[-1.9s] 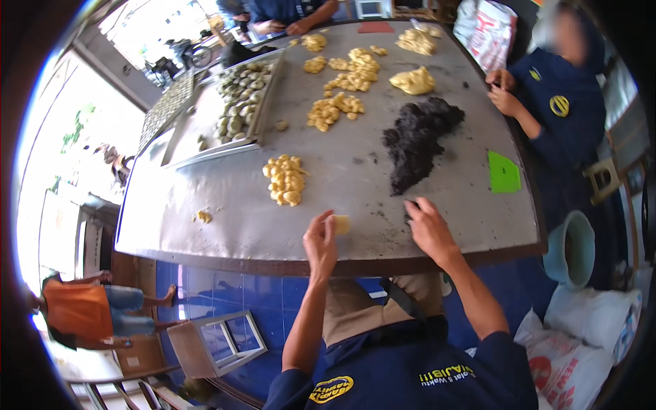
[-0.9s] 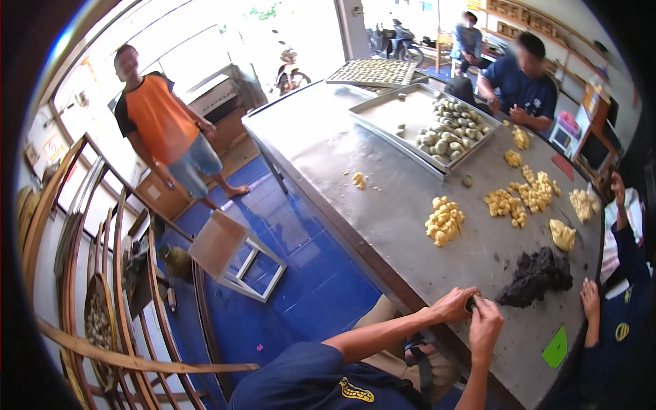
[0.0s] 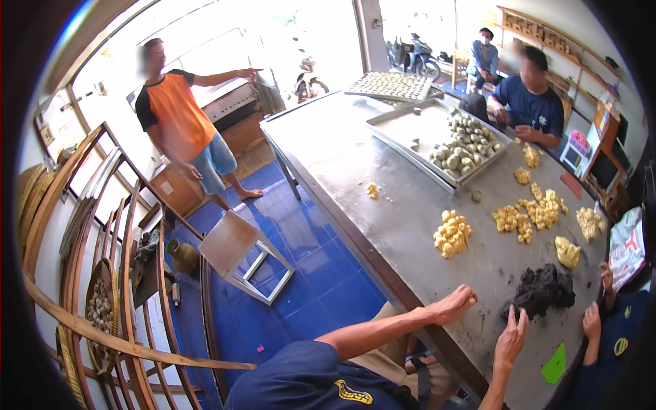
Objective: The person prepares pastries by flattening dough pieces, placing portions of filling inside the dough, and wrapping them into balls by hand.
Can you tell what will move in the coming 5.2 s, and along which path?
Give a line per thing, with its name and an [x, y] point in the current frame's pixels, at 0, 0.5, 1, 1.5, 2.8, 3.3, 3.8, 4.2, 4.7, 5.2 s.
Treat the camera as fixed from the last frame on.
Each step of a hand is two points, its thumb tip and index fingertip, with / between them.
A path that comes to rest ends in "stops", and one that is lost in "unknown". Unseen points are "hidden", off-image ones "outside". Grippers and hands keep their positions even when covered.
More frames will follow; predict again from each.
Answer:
yellow dough piece for a filled pastry: hidden hidden hidden hidden hidden [457, 301] [487, 315] [474, 317] [472, 315] [467, 311]
small lump of dark filling: hidden [510, 311] [507, 323] [507, 321] [505, 326] stops
left hand: [474, 299]/[473, 299] [468, 287]/[465, 284] [466, 290]/[470, 280] [440, 223]/[450, 213] [480, 292]/[483, 277] [455, 306]/[459, 295] [490, 306]/[488, 307] [472, 323]/[477, 313] [480, 325]/[483, 312] [477, 296]/[470, 307]
right hand: [512, 324]/[514, 307] [504, 315]/[518, 298] [506, 333]/[516, 322] [506, 328]/[517, 314] [510, 336]/[517, 326] [507, 354]/[519, 337] [494, 327]/[503, 314] [480, 324]/[487, 311] [482, 316]/[491, 310] [508, 331]/[510, 324]

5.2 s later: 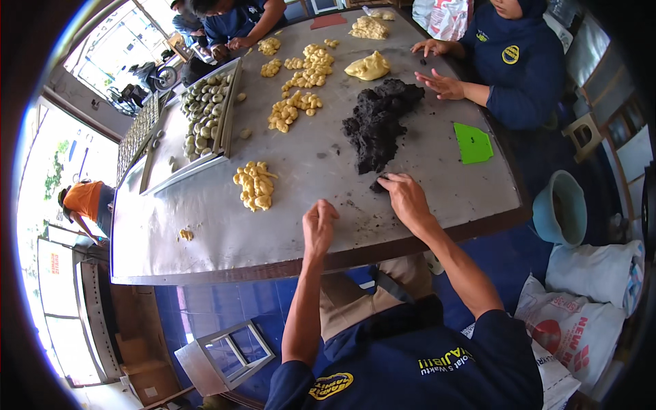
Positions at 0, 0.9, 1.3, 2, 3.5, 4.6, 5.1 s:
yellow dough piece for a filled pastry: [335, 215] [321, 220] hidden hidden [332, 192] stops
small lump of dark filling: [379, 186] [397, 185] [388, 199] [388, 193] [390, 189] stops
left hand: [326, 198]/[336, 209] [317, 178]/[307, 182] [329, 219]/[320, 207] [300, 186]/[297, 186] [263, 368]/[158, 366] [54, 313]/[52, 322] [107, 290]/[111, 295]
right hand: [391, 182]/[385, 175] [394, 189]/[390, 176] [389, 204]/[382, 193] [395, 192]/[389, 178] [420, 194]/[425, 176] [436, 160]/[443, 142] [400, 185]/[397, 157]

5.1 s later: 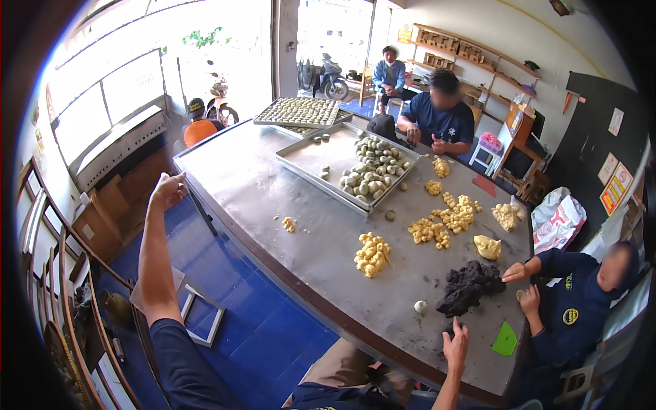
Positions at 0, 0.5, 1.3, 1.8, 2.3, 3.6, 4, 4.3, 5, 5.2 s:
yellow dough piece for a filled pastry: [420, 305] [420, 305] [420, 305] [420, 305] [420, 305] [420, 305] [422, 308] [423, 310] [400, 292] [397, 300]
left hand: [184, 169]/[180, 176] [170, 169]/[143, 174] [409, 285]/[380, 257] [417, 270]/[405, 251] [398, 242]/[386, 224] [351, 303]/[349, 296] [410, 306]/[416, 288] [417, 311]/[418, 299] [402, 296]/[398, 288] [398, 303]/[398, 294]
right hand: [444, 334]/[457, 316] [450, 330]/[458, 320] [470, 323]/[485, 315] [514, 297]/[515, 288] [498, 288]/[498, 281] [439, 327]/[453, 311] [444, 336]/[454, 322] [442, 340]/[448, 324] [445, 332]/[455, 319] [443, 332]/[453, 320]

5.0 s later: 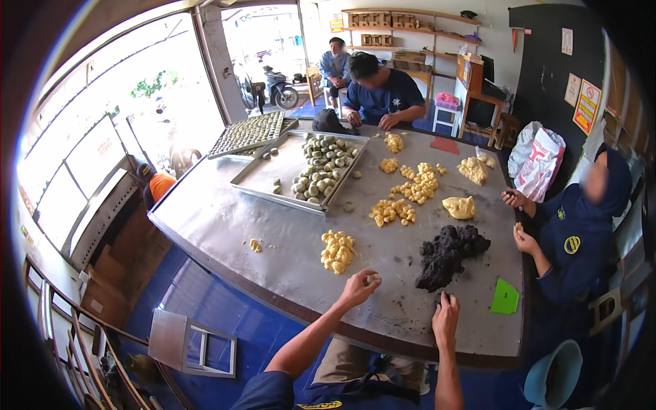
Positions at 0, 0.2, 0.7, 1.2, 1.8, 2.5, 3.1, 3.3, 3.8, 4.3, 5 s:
yellow dough piece for a filled pastry: [373, 278] [373, 286] [334, 205] hidden hidden hidden hidden hidden hidden hidden hidden
yellow dough piece for a filled pastry: hidden hidden hidden hidden hidden hidden hidden [368, 302] [396, 300] [384, 303] hidden
left hand: [378, 281]/[374, 274] [378, 288]/[377, 280] [338, 221]/[333, 217] [319, 262]/[318, 253] [311, 257]/[310, 254] [379, 283]/[369, 277] [371, 286]/[366, 280] [365, 298]/[361, 292] [397, 291]/[398, 291] [386, 309]/[384, 299] [365, 288]/[367, 291]
right hand: [436, 304]/[442, 289] [434, 305]/[440, 291] [434, 305]/[440, 291] [433, 305]/[437, 291] [438, 303]/[438, 289] [438, 302]/[436, 295] [439, 322]/[438, 306] [444, 315]/[443, 302] [404, 305]/[405, 292] [383, 308]/[379, 299] [431, 301]/[431, 291]

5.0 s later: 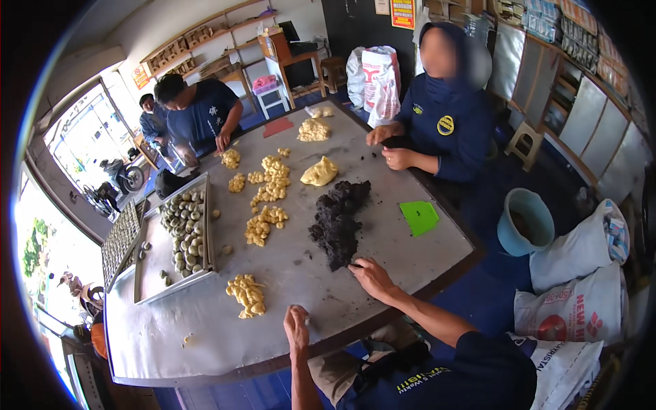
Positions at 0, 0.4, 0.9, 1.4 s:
left hand: [297, 305]/[302, 304] [306, 310]/[304, 306] [290, 294]/[284, 296] [306, 321]/[297, 314]
right hand: [360, 270]/[352, 262] [351, 262]/[337, 240] [347, 256]/[338, 243] [354, 263]/[350, 256]

